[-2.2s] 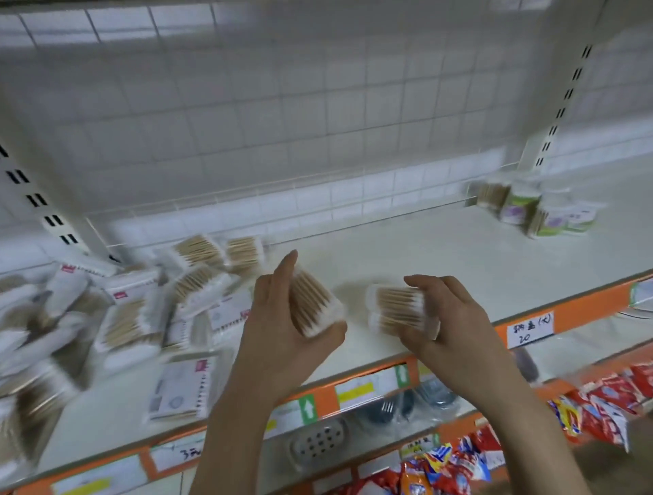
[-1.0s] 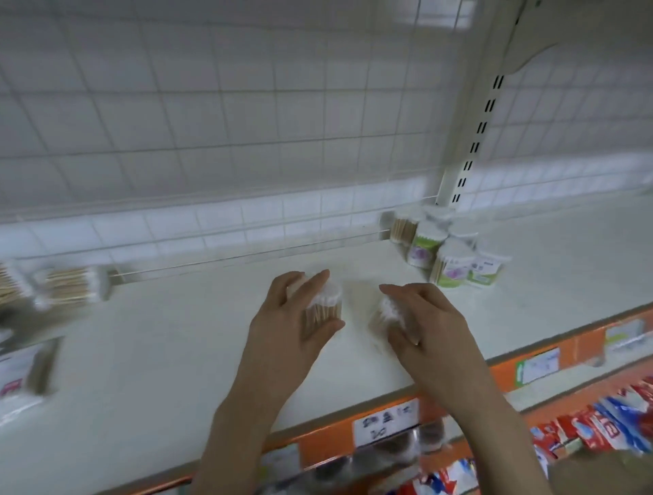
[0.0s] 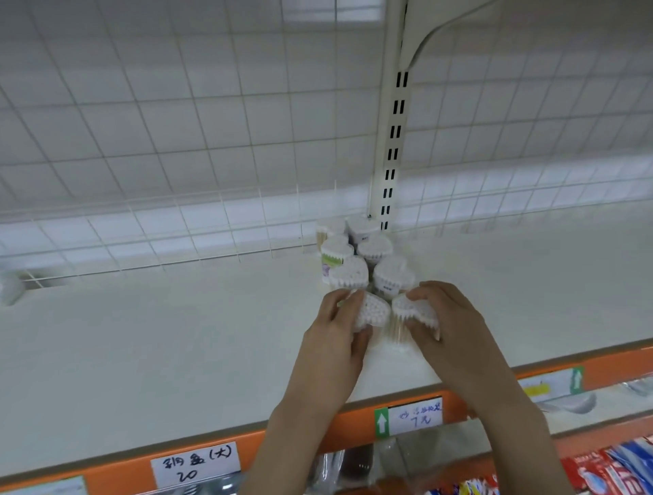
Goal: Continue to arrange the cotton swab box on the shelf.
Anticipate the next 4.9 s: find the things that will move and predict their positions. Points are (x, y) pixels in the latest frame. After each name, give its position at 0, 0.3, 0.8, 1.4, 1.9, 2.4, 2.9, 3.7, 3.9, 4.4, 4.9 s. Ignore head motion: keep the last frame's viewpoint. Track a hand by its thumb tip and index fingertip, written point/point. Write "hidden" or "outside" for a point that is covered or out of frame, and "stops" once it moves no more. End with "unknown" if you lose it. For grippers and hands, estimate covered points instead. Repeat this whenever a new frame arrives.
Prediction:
clear cotton swab box: (371, 313) (367, 313) (349, 327) stops
clear cotton swab box: (8, 288) (8, 288) (8, 288) (8, 288) (8, 288) (8, 288) (5, 287) (1, 284) outside outside outside
left hand: (367, 327)/(365, 288) (374, 332)/(364, 280) (239, 343)/(229, 302) outside outside outside outside outside outside outside outside
right hand: (410, 322)/(405, 298) (396, 321)/(396, 288) (274, 320)/(274, 297) outside outside outside outside outside outside outside outside

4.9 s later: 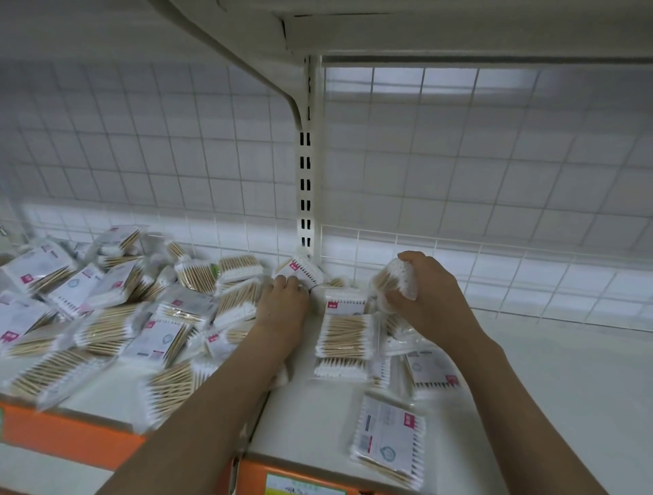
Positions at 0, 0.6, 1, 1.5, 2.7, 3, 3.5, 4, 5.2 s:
clear cotton swab box: (394, 282) (430, 279) (559, 314) outside outside outside outside outside hidden
clear cotton swab box: hidden (315, 274) (558, 314) outside outside outside outside outside hidden
left hand: (295, 305)/(298, 282) (321, 288)/(306, 268) (492, 326)/(471, 284) outside/(650, 367) outside outside outside outside (462, 354)/(447, 331)
right hand: (390, 288)/(396, 251) (424, 288)/(435, 244) (552, 327)/(562, 276) outside outside outside outside outside (509, 359)/(495, 336)

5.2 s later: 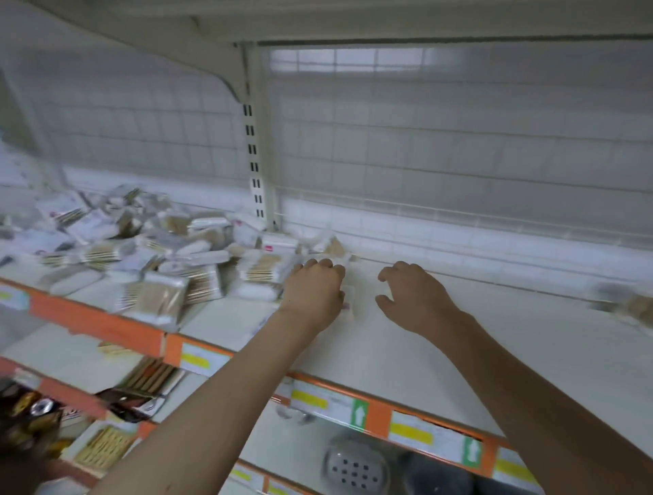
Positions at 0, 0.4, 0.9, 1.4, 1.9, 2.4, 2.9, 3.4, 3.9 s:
clear cotton swab box: hidden hidden hidden hidden (282, 232) (282, 233) (290, 228) (314, 204) (406, 285)
clear cotton swab box: hidden hidden hidden hidden (303, 225) (303, 234) (305, 223) (355, 208) (469, 296)
left hand: (342, 280)/(340, 266) (255, 261)/(257, 247) (194, 234)/(195, 225) (225, 212)/(233, 206) (281, 226)/(273, 230) (285, 234)/(267, 231) (279, 226)/(274, 224) (312, 208)/(310, 193) (404, 292)/(400, 249)
right hand: (379, 287)/(380, 273) (333, 252)/(332, 243) (299, 225)/(294, 218) (306, 237)/(299, 220) (309, 237)/(314, 222) (292, 256)/(315, 234) (304, 244)/(320, 213) (345, 239)/(376, 194) (441, 325)/(469, 269)

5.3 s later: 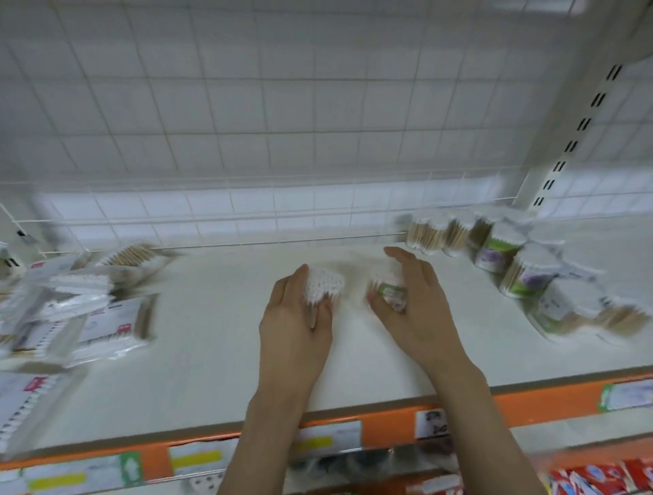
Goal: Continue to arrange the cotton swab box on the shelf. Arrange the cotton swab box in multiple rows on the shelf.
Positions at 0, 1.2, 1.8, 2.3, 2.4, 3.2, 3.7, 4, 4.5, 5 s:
clear cotton swab box: (322, 291) (444, 249) stops
clear cotton swab box: (389, 289) (467, 251) (476, 248) stops
left hand: (322, 300)/(305, 264) (438, 250)/(437, 228) (313, 292)/(298, 275) outside outside outside outside outside outside outside
right hand: (370, 292)/(381, 247) (478, 250)/(463, 228) (349, 290)/(344, 252) outside outside outside outside outside outside outside

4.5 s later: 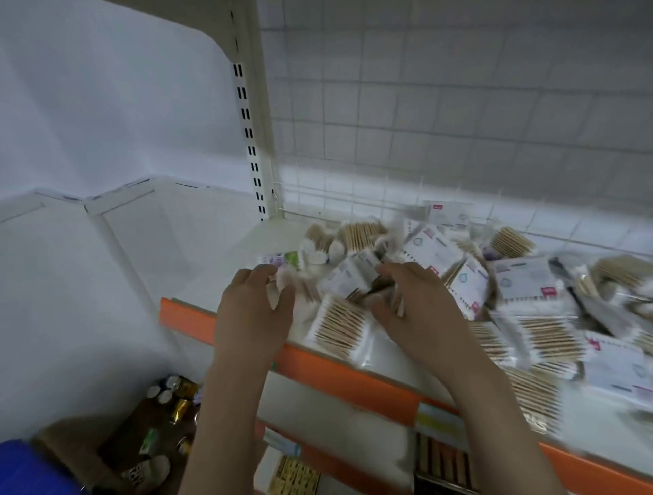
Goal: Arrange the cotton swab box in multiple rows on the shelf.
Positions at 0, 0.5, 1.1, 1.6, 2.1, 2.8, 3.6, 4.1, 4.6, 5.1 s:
cotton swab box with green label: (281, 262) (277, 265) (271, 261) (353, 224) outside outside outside hidden outside outside
cotton swab box with green label: (299, 289) (294, 291) (291, 281) (450, 235) outside hidden hidden hidden outside outside
left hand: (290, 282)/(277, 265) (265, 277)/(255, 233) (268, 277)/(257, 239) (365, 243)/(336, 184) outside unknown
right hand: (368, 295)/(371, 258) (283, 298)/(298, 247) (282, 290)/(293, 260) (429, 255)/(454, 208) unknown

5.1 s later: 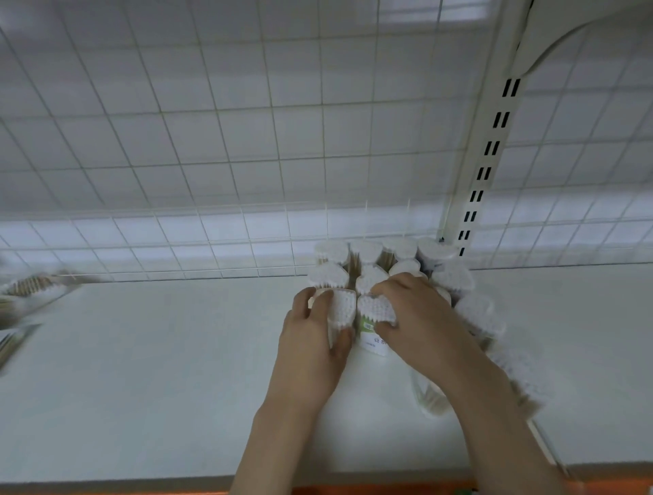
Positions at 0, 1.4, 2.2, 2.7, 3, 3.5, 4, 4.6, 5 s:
left hand: (352, 323)/(336, 283) outside outside outside outside outside outside outside outside
right hand: (374, 311)/(365, 281) outside outside outside outside outside outside outside outside

